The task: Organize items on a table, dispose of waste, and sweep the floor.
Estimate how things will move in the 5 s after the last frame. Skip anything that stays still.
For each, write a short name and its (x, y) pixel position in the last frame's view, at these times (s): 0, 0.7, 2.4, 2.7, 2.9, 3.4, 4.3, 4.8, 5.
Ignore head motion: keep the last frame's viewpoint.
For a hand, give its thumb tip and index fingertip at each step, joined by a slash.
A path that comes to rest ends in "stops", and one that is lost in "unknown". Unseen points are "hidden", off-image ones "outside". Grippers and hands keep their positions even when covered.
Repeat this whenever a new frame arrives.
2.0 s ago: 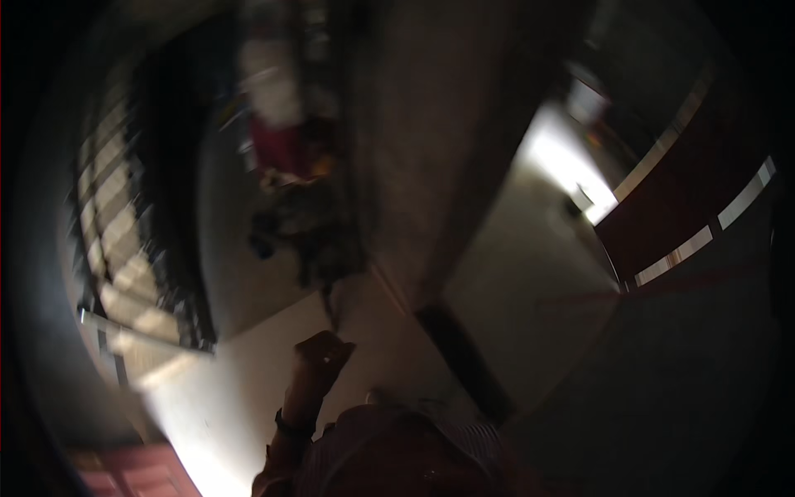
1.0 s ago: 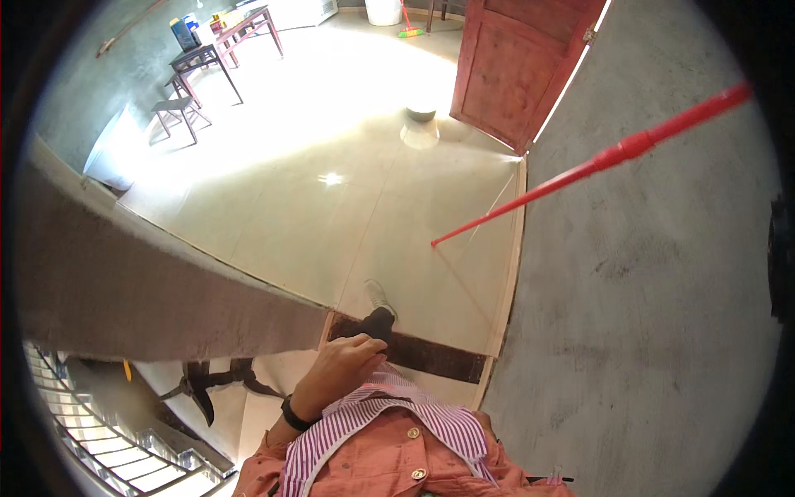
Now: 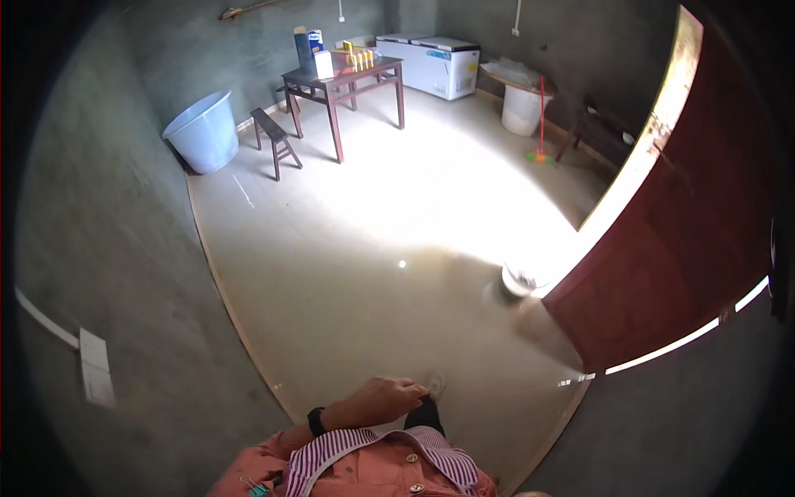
left hand: (419, 402)/(421, 393) (399, 204)/(395, 204) (357, 86)/(355, 87) (343, 84)/(340, 85) (335, 84)/(332, 85) (317, 86)/(314, 86) (314, 90)/(312, 93) (307, 90)/(306, 92) (312, 86)/(312, 88)
right hand: (477, 463)/(473, 466) (498, 265)/(495, 270) (446, 140)/(445, 141) (393, 97)/(395, 99) (354, 78)/(355, 77) (355, 82)/(356, 74) (344, 79)/(347, 81) stops

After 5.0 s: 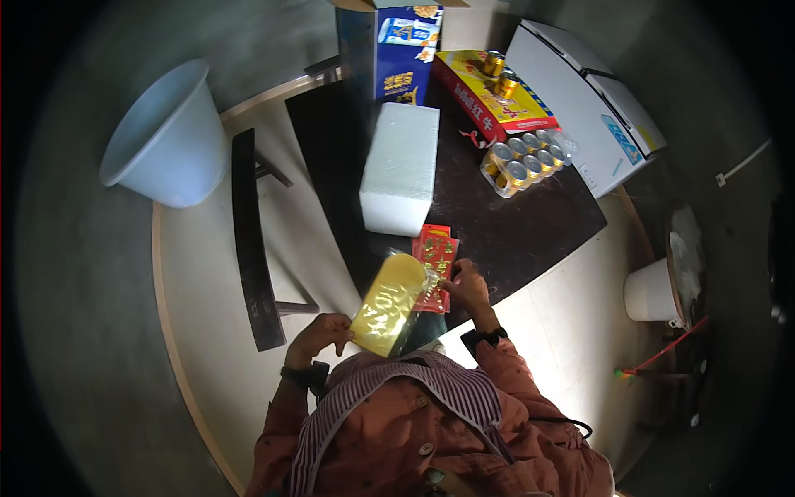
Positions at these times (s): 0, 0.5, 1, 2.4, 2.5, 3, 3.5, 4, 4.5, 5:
red envelope pack with header card: (431, 252) (431, 252) (451, 272) hidden hidden hidden hidden hidden hidden hidden
gold envelope pack in plastic: (390, 303) (427, 275) (427, 285) (517, 308) (520, 313) (532, 282) (527, 250) (572, 242) (580, 216) (588, 203)
white foam block: (400, 169) (400, 169) (400, 169) (477, 244) (475, 255) (435, 253) (408, 262) (459, 259) stops
left hand: (353, 331)/(352, 332) (399, 281)/(395, 275) (418, 287)/(412, 276) (436, 284)/(435, 240) (431, 292)/(424, 244) (401, 273)/(381, 251) (356, 286)/(332, 288) (439, 159)/(412, 125) (535, 158)/(528, 131) (595, 229)/(582, 211)
right hand: (446, 280)/(458, 266) (452, 264)/(449, 271) (437, 282)/(436, 287) (518, 300)/(523, 291) (522, 304)/(527, 295) (534, 289)/(540, 284) (542, 265)/(541, 257) (574, 247)/(575, 236) (581, 216)/(578, 210) (589, 213)/(580, 204)

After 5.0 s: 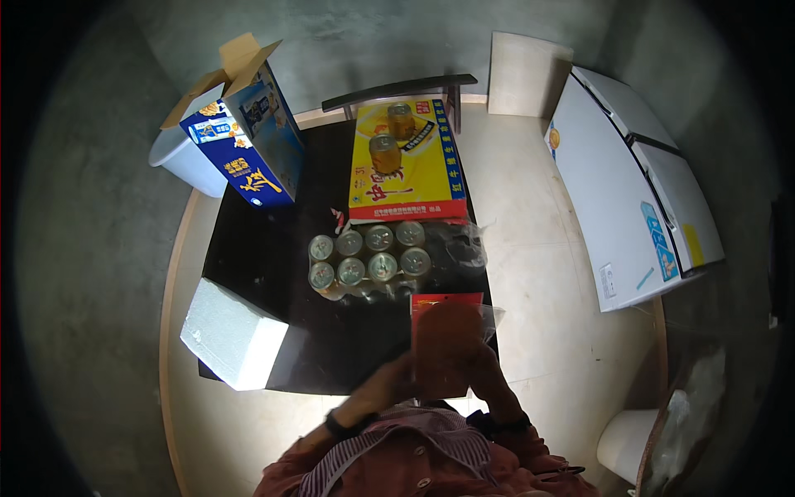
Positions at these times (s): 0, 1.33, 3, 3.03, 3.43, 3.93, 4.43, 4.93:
gold envelope pack in plastic: (447, 345) (512, 303) (470, 288) (471, 292) (469, 307) (456, 322) (413, 321) (397, 310)
gold drink can: (385, 154) (385, 154) (385, 154) (385, 154) (375, 135) (383, 120) stops
left hand: (425, 386)/(427, 353) (531, 314)/(520, 301) (486, 269)/(477, 277) (484, 274)/(475, 282) (481, 292)/(469, 302) (467, 310)/(457, 317) (427, 313)/(418, 318) (411, 304)/(404, 307)
right hand: (452, 359)/(452, 340) (566, 284)/(555, 270) (393, 136)/(365, 108) (395, 149)/(361, 123) (379, 150)/(358, 130) (400, 121)/(383, 97) (447, 191)/(432, 192) (435, 185)/(413, 167)

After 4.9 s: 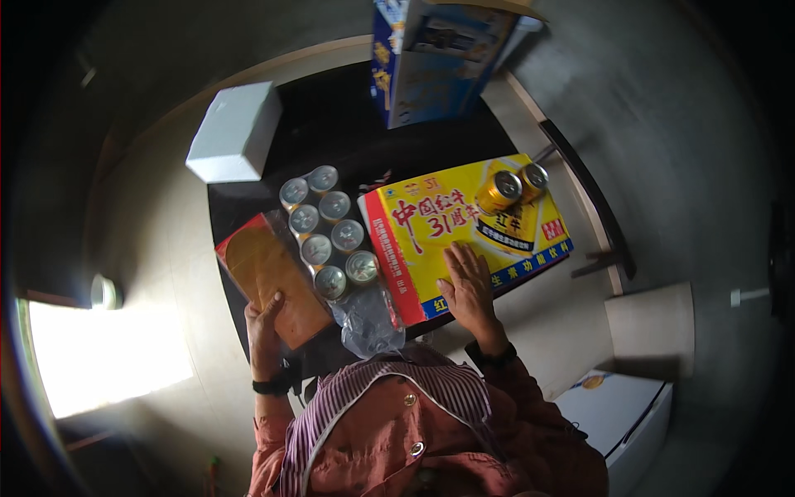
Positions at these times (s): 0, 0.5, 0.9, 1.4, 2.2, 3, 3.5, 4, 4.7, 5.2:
gold envelope pack in plastic: (273, 281) (279, 294) (295, 340) (305, 339) (246, 246) (294, 189) (249, 227) (301, 162) (396, 152) (313, 223)
shrink-wrapped pack of gold cans: (328, 234) (328, 234) (328, 234) (328, 234) (328, 234) (333, 242) (297, 277) (362, 254) (442, 237) (445, 219)
yellow and red Red Bull carton: (466, 236) (458, 231) (456, 222) (455, 219) (467, 235) stops
left hand: (280, 293)/(283, 287) (282, 306)/(283, 299) (304, 354)/(300, 344) (318, 352)/(313, 341) (247, 253)/(252, 246) (292, 193)/(304, 192) (243, 225)/(256, 223) (294, 164)/(310, 161) (399, 150)/(404, 149) (307, 232)/(311, 219)
right hand: (444, 278)/(455, 247) (541, 236)/(559, 229) (547, 212)/(544, 218) (548, 210)/(541, 219) (525, 274)/(517, 287) (332, 308)/(329, 309) (313, 337)/(306, 322) (369, 345)/(365, 331) (433, 315)/(433, 314) (548, 273)/(539, 270)

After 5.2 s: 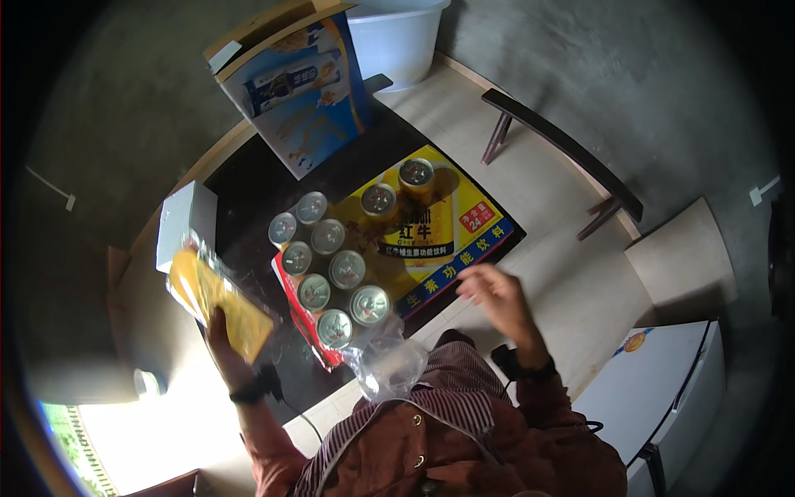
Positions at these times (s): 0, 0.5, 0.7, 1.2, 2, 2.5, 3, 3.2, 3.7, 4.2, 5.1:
gold envelope pack in plastic: (221, 302) (290, 374) (305, 366) (302, 375) (340, 347) (323, 379) (326, 352) (329, 350) (331, 351) (343, 344) (281, 258)
shrink-wrapped pack of gold cans: (325, 268) (325, 268) (325, 268) (325, 268) (325, 268) (325, 268) (325, 268) (325, 268) (325, 268) (325, 268) (370, 222)
gold drink can: (379, 205) (379, 205) (379, 205) (379, 205) (379, 205) (379, 205) (379, 205) (379, 205) (379, 206) (378, 226) (494, 174)
gold drink can: (417, 179) (417, 179) (417, 179) (417, 179) (417, 179) (417, 179) (417, 179) (417, 178) hidden hidden (523, 196)
left hand: (213, 312)/(224, 297) (291, 378)/(284, 355) (303, 379)/(307, 364) (297, 383)/(296, 374) (343, 353)/(334, 345) (329, 386)/(322, 372) (334, 359)/(327, 348) (337, 357)/(328, 346) (336, 356)/(329, 342) (349, 352)/(341, 338) (289, 265)/(288, 258)
right hand: (469, 278)/(462, 276) (484, 236)/(479, 217) (490, 244)/(480, 227) (492, 245)/(472, 225) (475, 211)/(462, 188) (441, 201)/(431, 168) (436, 194)/(422, 151) (420, 197)/(395, 156) (401, 213)/(356, 187) (393, 238)/(360, 211) (509, 192)/(492, 149)

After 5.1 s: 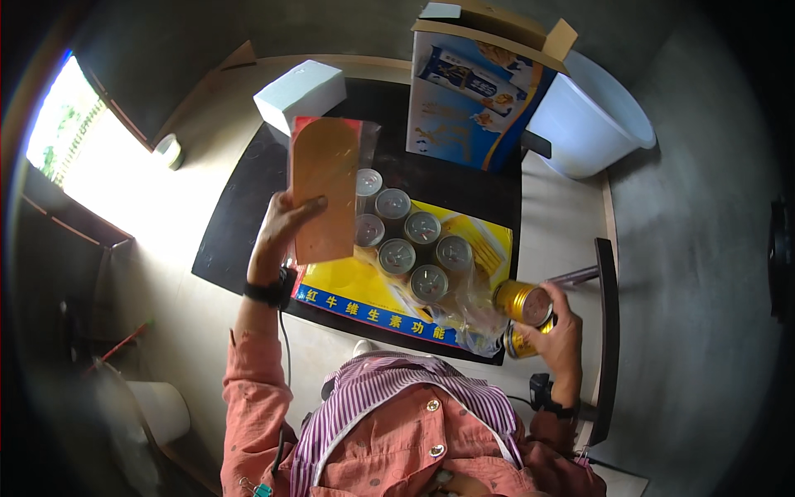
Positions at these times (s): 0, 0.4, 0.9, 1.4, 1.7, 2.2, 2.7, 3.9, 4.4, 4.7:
gold envelope pack in plastic: (325, 190) (365, 193) (325, 210) (332, 208) (329, 209) (328, 202) stops
shrink-wrapped pack of gold cans: (405, 236) (415, 248) (393, 227) (395, 225) (394, 225) (393, 228) stops
gold drink can: (523, 302) (488, 307) (473, 223) (476, 230) (513, 225) (472, 238) stops
gold drink can: (523, 339) (478, 344) (475, 273) (478, 278) (511, 271) (468, 289) (462, 292) (478, 287) (461, 276) (465, 277)
left hand: (325, 201)/(331, 195) (366, 190)/(368, 185) (321, 210)/(325, 207) (326, 207)/(330, 203) (325, 206)/(329, 204) (324, 200)/(330, 206) (322, 191)/(327, 200) stops
right hand: (519, 325)/(544, 284) (474, 324)/(500, 287) (464, 238)/(481, 207) (465, 240)/(488, 222) (506, 234)/(529, 213) (465, 249)/(484, 231) (463, 239)/(486, 219) (469, 284)/(491, 269) (445, 273)/(481, 254) (481, 253)/(503, 241)

